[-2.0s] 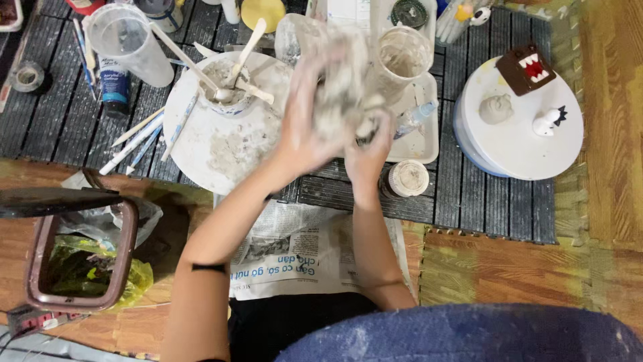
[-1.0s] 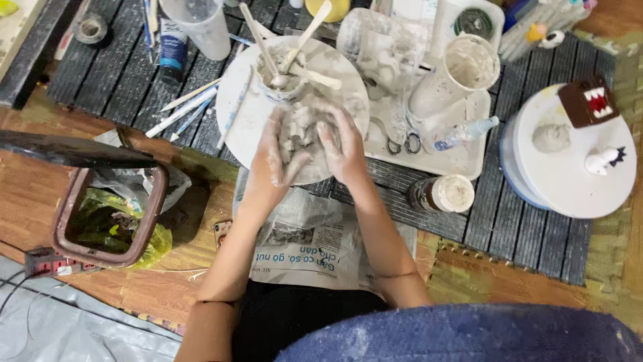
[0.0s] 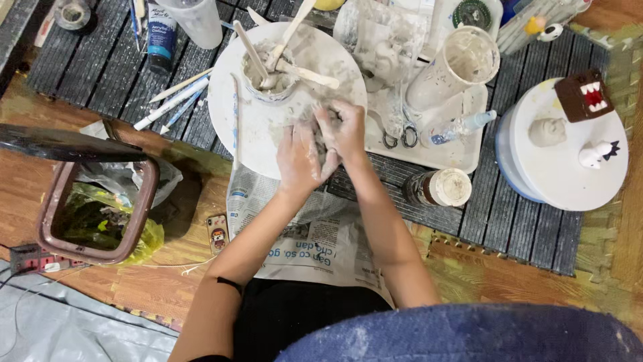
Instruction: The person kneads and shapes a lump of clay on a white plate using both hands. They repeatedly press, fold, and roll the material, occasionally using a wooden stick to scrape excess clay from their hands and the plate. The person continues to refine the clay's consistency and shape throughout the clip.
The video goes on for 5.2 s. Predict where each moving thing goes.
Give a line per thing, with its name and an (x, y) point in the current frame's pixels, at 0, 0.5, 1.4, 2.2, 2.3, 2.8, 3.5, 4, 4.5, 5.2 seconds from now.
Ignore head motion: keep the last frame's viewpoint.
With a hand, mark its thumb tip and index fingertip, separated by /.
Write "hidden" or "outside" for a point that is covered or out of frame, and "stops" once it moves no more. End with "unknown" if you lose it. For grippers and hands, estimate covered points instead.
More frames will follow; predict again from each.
smooth gray clay lump: (323, 136) (320, 140) (328, 148) (341, 124) (346, 125) (346, 140) (335, 139) (341, 126) (319, 156) (337, 138)
crumbly gray clay clump: (306, 141) (304, 142) (297, 146) (270, 115) (271, 118) (273, 120) (277, 124) (267, 112) stops
left hand: (336, 147)/(313, 115) (332, 161)/(310, 124) (314, 148)/(300, 131) (281, 119)/(248, 93) (267, 115)/(242, 93) (236, 108)/(247, 109) (241, 98)/(252, 94) (214, 115)/(242, 117) (245, 123)/(282, 123) (243, 128)/(270, 142)
right hand: (315, 106)/(318, 109) (352, 104)/(335, 116) (315, 143)/(332, 129) (348, 125)/(345, 107) (344, 130)/(348, 107) (331, 134)/(333, 130) (321, 133)/(329, 124) (335, 131)/(343, 104) (305, 157)/(311, 148) (354, 132)/(338, 119)

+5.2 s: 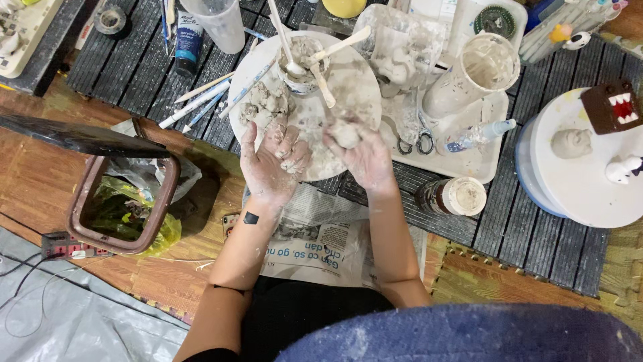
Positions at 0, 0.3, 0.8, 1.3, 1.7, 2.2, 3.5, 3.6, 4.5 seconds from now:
smooth gray clay lump: (345, 136) (363, 143) (317, 144) (287, 150) (365, 155) (350, 135) (341, 156) (343, 156) (326, 148)
left hand: (251, 123)/(276, 137) (267, 136)/(281, 145) (324, 145)/(320, 134) (309, 135)/(306, 145) (350, 182)/(345, 159) (325, 162)/(318, 133) (345, 174)/(344, 142) (339, 173)/(343, 149) (330, 151)/(321, 129)
right hand: (362, 130)/(347, 117) (352, 147)/(366, 139) (382, 135)/(370, 116) (384, 135)/(368, 130) (381, 136)/(364, 133) (368, 144)/(356, 135) (314, 184)/(318, 159) (310, 194)/(313, 165) (316, 177)/(321, 158)

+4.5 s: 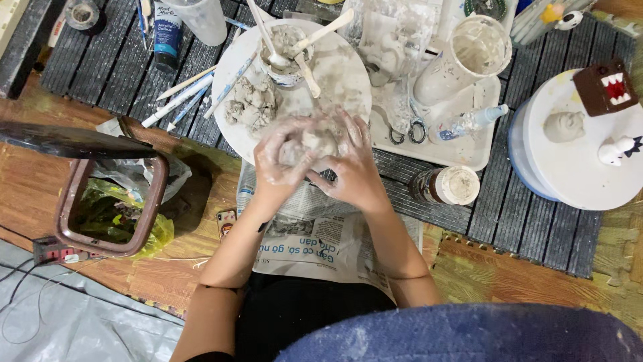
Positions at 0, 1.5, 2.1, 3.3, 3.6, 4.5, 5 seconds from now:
smooth gray clay lump: (313, 145) (321, 123) (324, 123) (309, 146) (268, 154) (369, 145) (328, 146)
left hand: (318, 148)/(307, 126) (269, 134)/(259, 117) (232, 153)/(220, 121) (317, 137)/(318, 123) (248, 121)/(261, 145) (337, 169)/(335, 142) (330, 160)/(322, 125)
right hand: (305, 174)/(309, 154) (302, 124)/(310, 108) (310, 122)/(317, 112) (385, 150)/(370, 126) (394, 142)/(378, 108) (376, 152)/(373, 141) (346, 172)/(330, 145)

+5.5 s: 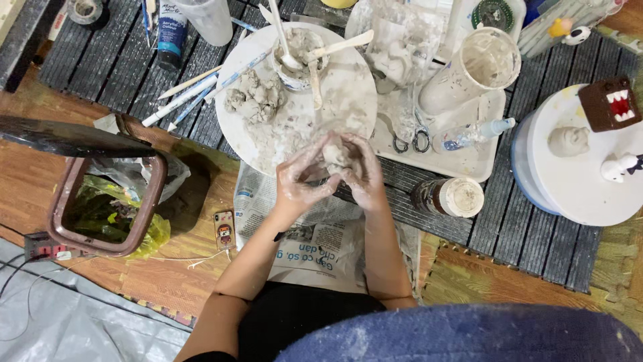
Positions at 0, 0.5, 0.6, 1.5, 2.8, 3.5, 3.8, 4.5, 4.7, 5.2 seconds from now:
smooth gray clay lump: (339, 156) (326, 149) (324, 152) (329, 149) (333, 153) (321, 145) (326, 144) (316, 148) (322, 148) (321, 138)
left hand: (340, 176)/(325, 132) (344, 174)/(323, 127) (342, 177)/(317, 129) (325, 155)/(319, 145) (332, 174)/(315, 153) (324, 155)/(315, 129) (323, 151)/(319, 126) (320, 152)/(314, 139) (323, 149)/(321, 131) (315, 150)/(309, 133)
right hand: (344, 171)/(345, 138) (350, 159)/(336, 134) (345, 164)/(336, 135) (342, 148)/(336, 133) (343, 145)/(335, 140) (323, 161)/(329, 128) (323, 153)/(332, 128) (327, 149)/(328, 130) (328, 150)/(328, 124) (330, 147)/(333, 129)

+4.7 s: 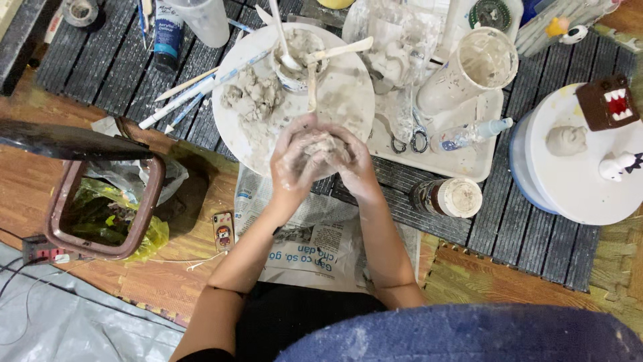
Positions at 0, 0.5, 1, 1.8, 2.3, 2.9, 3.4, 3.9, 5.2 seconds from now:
smooth gray clay lump: (321, 149) (320, 139) (317, 136) (330, 146) (321, 144) (316, 130) (316, 140) (319, 137) (327, 144)
left hand: (322, 150)/(320, 132) (314, 151)/(308, 134) (300, 145)/(288, 117) (328, 175)/(314, 147) (312, 158)/(307, 143) (306, 147)/(295, 121) (309, 146)/(301, 132) (306, 142)/(285, 113) (315, 137)/(312, 114)
right hand: (327, 151)/(327, 125) (330, 148)/(332, 130) (326, 149)/(328, 122) (340, 143)/(335, 128) (330, 144)/(324, 136) (334, 142)/(339, 120) (321, 147)/(322, 131) (336, 136)/(333, 114) (329, 139)/(332, 134)

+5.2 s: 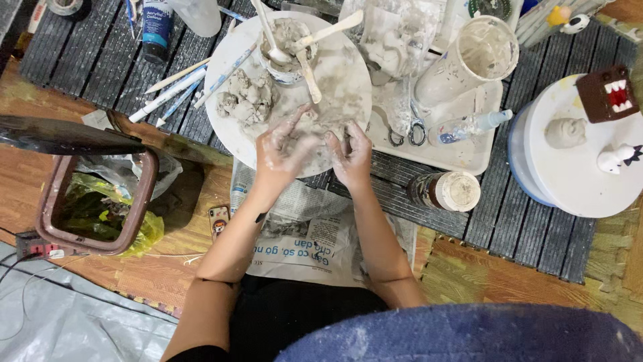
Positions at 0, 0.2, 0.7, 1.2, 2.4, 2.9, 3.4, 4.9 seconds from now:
smooth gray clay lump: (323, 139) (317, 136) (316, 130) (319, 132) (317, 121) (322, 122) (318, 119) (313, 112)
left hand: (311, 132)/(308, 108) (322, 140)/(315, 115) (317, 133)/(308, 112) (305, 148)/(309, 114) (316, 132)/(311, 118) (324, 129)/(313, 106) (313, 119)/(309, 108) (316, 135)/(294, 100)
right hand: (326, 134)/(329, 128) (328, 141)/(329, 125) (334, 127)/(326, 120) (321, 136)/(323, 122) (328, 126)/(330, 110) (342, 118)/(339, 97) (325, 128)/(326, 110) (348, 102)/(351, 88)

